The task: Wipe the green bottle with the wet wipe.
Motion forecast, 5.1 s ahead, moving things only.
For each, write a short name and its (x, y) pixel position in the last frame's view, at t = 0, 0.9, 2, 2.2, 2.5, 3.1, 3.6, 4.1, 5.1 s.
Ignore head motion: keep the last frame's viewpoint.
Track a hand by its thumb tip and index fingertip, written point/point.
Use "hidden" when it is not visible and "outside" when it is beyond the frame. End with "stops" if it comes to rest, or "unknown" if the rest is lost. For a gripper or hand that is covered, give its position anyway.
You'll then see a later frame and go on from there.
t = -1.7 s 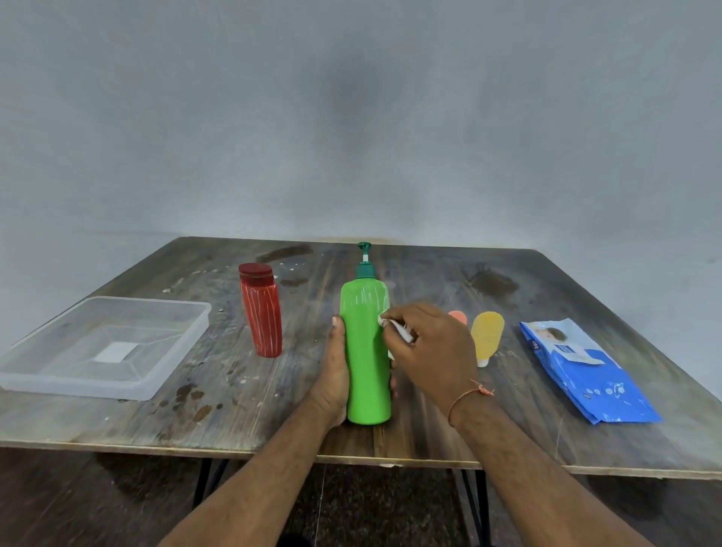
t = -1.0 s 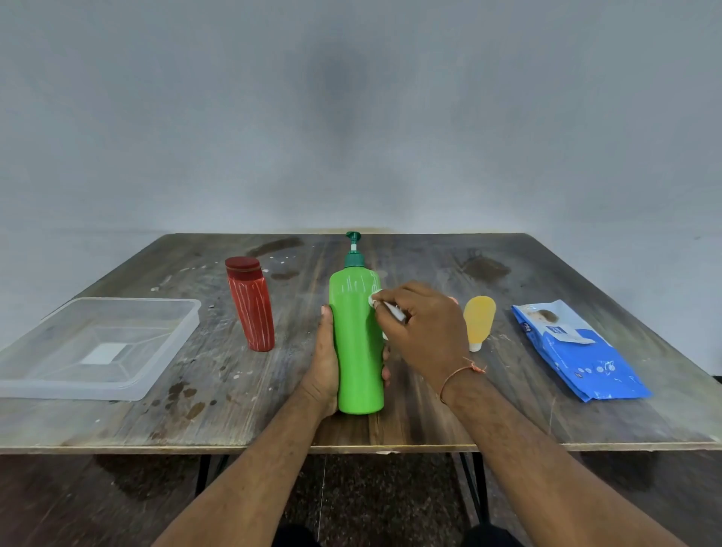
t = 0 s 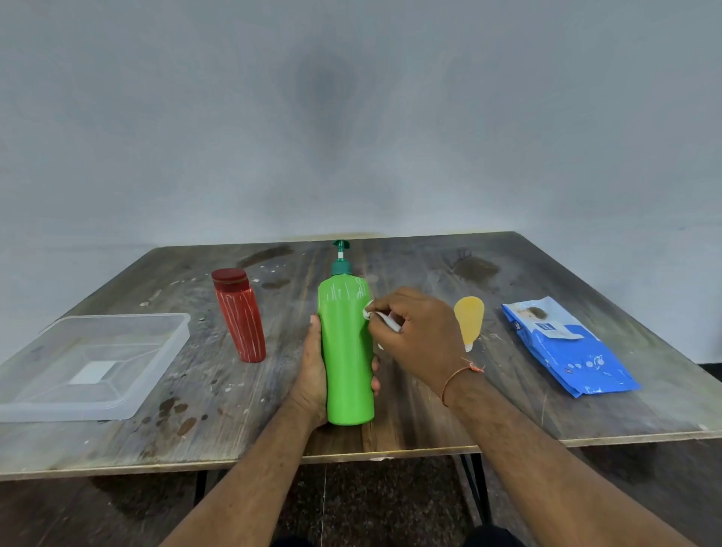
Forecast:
green pump bottle: (346, 341) (349, 344) (354, 345) (355, 345) (354, 345) (356, 344) (360, 343) stops
white wet wipe: (381, 318) (373, 295) (379, 301) (380, 291) (378, 294) (372, 309) (373, 300) (366, 316) (361, 281)
left hand: (317, 315)/(379, 339) (321, 317)/(381, 344) (326, 319)/(386, 346) (326, 318)/(387, 345) (327, 318)/(386, 346) (330, 323)/(386, 351) (337, 324)/(382, 346) (336, 325)/(378, 346) (345, 325)/(379, 346)
right hand: (376, 312)/(370, 308) (371, 298)/(365, 293) (376, 300)/(369, 298) (377, 290)/(370, 286) (377, 294)/(372, 287) (365, 306)/(362, 304) (367, 297)/(366, 295) (359, 311)/(356, 310) (354, 276)/(353, 273)

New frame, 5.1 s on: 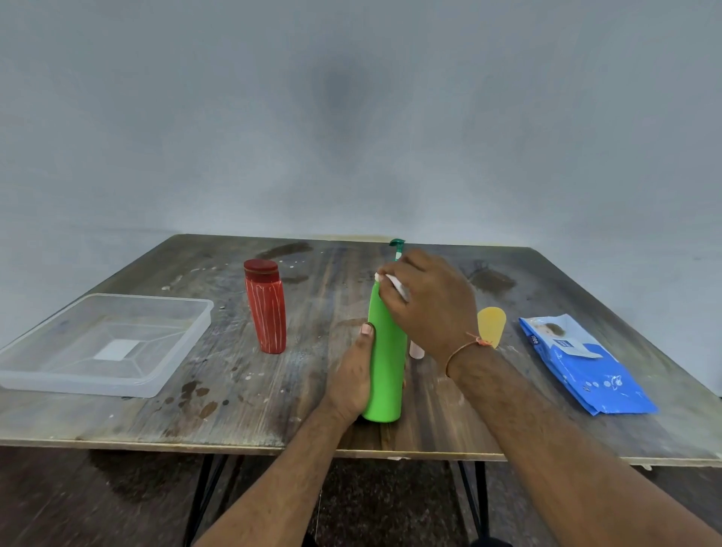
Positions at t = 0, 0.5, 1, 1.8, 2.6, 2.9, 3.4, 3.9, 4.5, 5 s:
green pump bottle: (388, 342) (385, 343) (385, 332) (381, 339) (370, 334) (372, 337) (369, 336) (369, 334) (372, 334) (363, 333)
white wet wipe: (393, 282) (385, 317) (371, 346) (378, 288) (381, 396) (386, 326) (382, 326) (399, 396) (411, 396) (414, 394)
left hand: (373, 323)/(401, 347) (365, 321)/(404, 340) (355, 327)/(394, 338) (351, 321)/(400, 342) (335, 319)/(398, 337) (340, 322)/(393, 332) (337, 323)/(388, 329) (341, 322)/(388, 340) (354, 328)/(380, 334) (391, 365)/(337, 310)
right hand: (387, 276)/(385, 274) (387, 320)/(381, 315) (375, 359)/(370, 356) (387, 292)/(382, 287) (388, 409)/(379, 401) (394, 333)/(390, 326) (389, 331)/(385, 326) (397, 388)/(390, 383) (407, 384)/(403, 378) (411, 379)/(406, 374)

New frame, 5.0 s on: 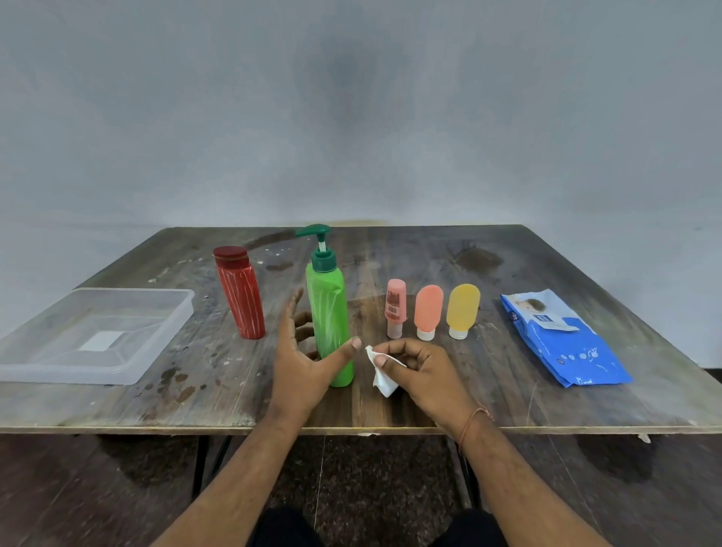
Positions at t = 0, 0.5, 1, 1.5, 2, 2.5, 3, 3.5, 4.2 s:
green pump bottle: (329, 315) (326, 323) (326, 324) (318, 306) (325, 301) stops
white wet wipe: (384, 372) (383, 361) (384, 360) (384, 363) (368, 362) (347, 364) (338, 362) (348, 359) (349, 364)
left hand: (357, 345)/(304, 293) (280, 311)/(325, 306) (290, 304)/(346, 306) (284, 295)/(328, 301) (294, 298)/(340, 305) (296, 296)/(348, 310) (296, 298)/(350, 317) (298, 298)/(352, 317) (300, 295)/(352, 316)
right hand: (380, 358)/(376, 353) (395, 349)/(388, 344) (395, 348)/(387, 343) (396, 350)/(388, 345) (363, 355)/(365, 345) (343, 364)/(340, 359) (343, 370)/(333, 359) (349, 359)/(343, 354) (346, 362)/(342, 360)

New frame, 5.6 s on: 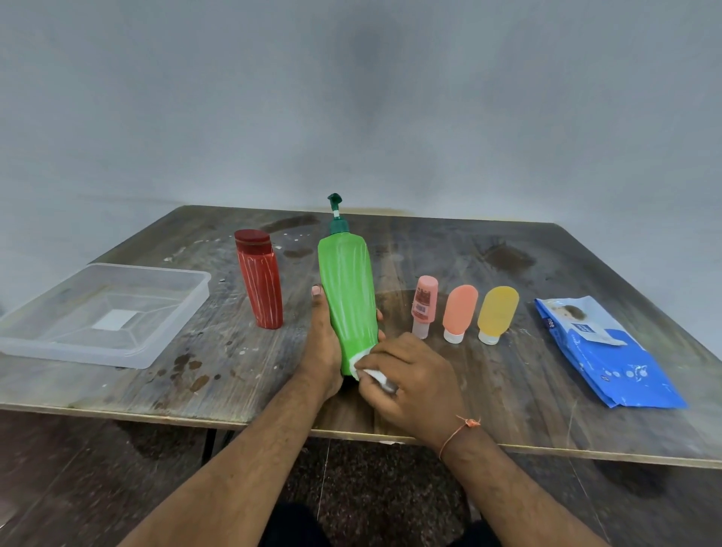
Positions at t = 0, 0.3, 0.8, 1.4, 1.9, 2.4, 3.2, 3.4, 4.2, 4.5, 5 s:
green pump bottle: (347, 294) (349, 294) (347, 295) (344, 295) (343, 295) (350, 296) (363, 299) stops
white wet wipe: (368, 369) (370, 360) (383, 358) (380, 363) (387, 354) (383, 349) (389, 356) (385, 342) (389, 356) (383, 357) (379, 341)
left hand: (317, 287)/(376, 305) (318, 286)/(376, 304) (317, 288)/(374, 301) (314, 287)/(368, 299) (315, 287)/(368, 296) (320, 288)/(375, 299) (328, 290)/(377, 308) (328, 293)/(380, 309) (334, 293)/(386, 311) stops
right hand: (365, 364)/(362, 362) (367, 359)/(364, 356) (378, 351)/(375, 348) (374, 358)/(372, 353) (382, 349)/(380, 346) (382, 345)/(379, 343) (386, 350)/(382, 347) (385, 340)/(381, 334) (385, 349)/(383, 345) (378, 351)/(376, 348) (373, 339)/(373, 335)

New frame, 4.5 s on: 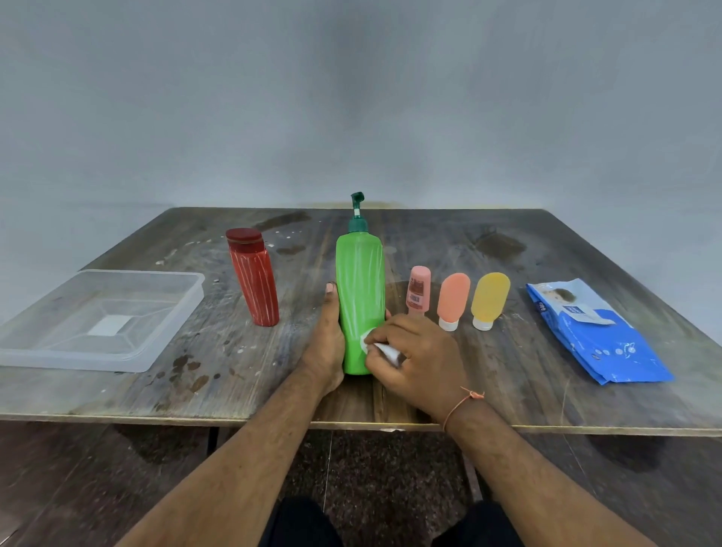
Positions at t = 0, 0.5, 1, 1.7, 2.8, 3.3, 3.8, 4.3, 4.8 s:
white wet wipe: (380, 347) (375, 332) (364, 346) (364, 338) (365, 315) (359, 305) (371, 319) (378, 303) (381, 314)
right hand: (375, 342)/(372, 339) (369, 330)/(369, 327) (356, 341)/(353, 340) (356, 333)/(355, 332) (360, 310)/(359, 309) (358, 308)/(354, 304) (364, 315)/(361, 314) (373, 301)/(369, 299) (377, 310)/(372, 309)

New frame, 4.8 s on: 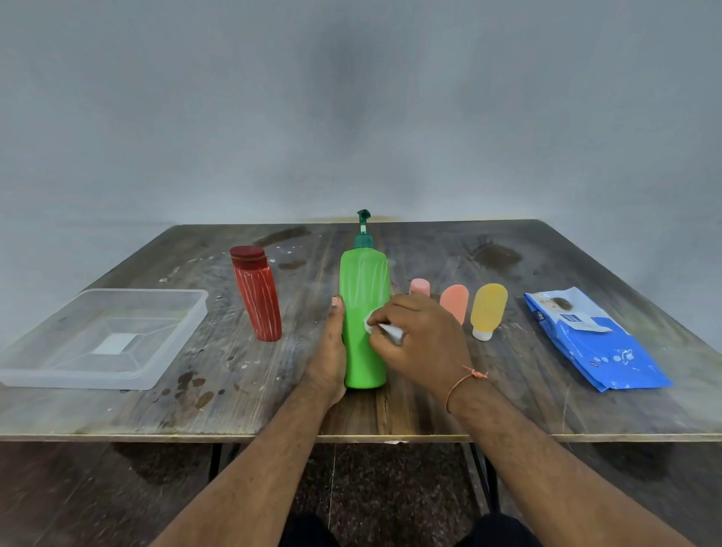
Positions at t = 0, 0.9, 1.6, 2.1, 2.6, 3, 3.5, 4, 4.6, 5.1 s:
white wet wipe: (382, 327) (387, 310) (388, 309) (392, 324) (394, 316) (387, 311) (399, 307) (391, 301) (388, 305) (374, 311)
right hand: (378, 323)/(373, 322) (384, 312)/(381, 307) (386, 311)/(383, 308) (388, 320)/(384, 317) (401, 305)/(396, 297) (387, 311)/(384, 308) (393, 303)/(392, 303) (388, 301)/(386, 300) (382, 302)/(380, 301) (368, 308)/(367, 309)

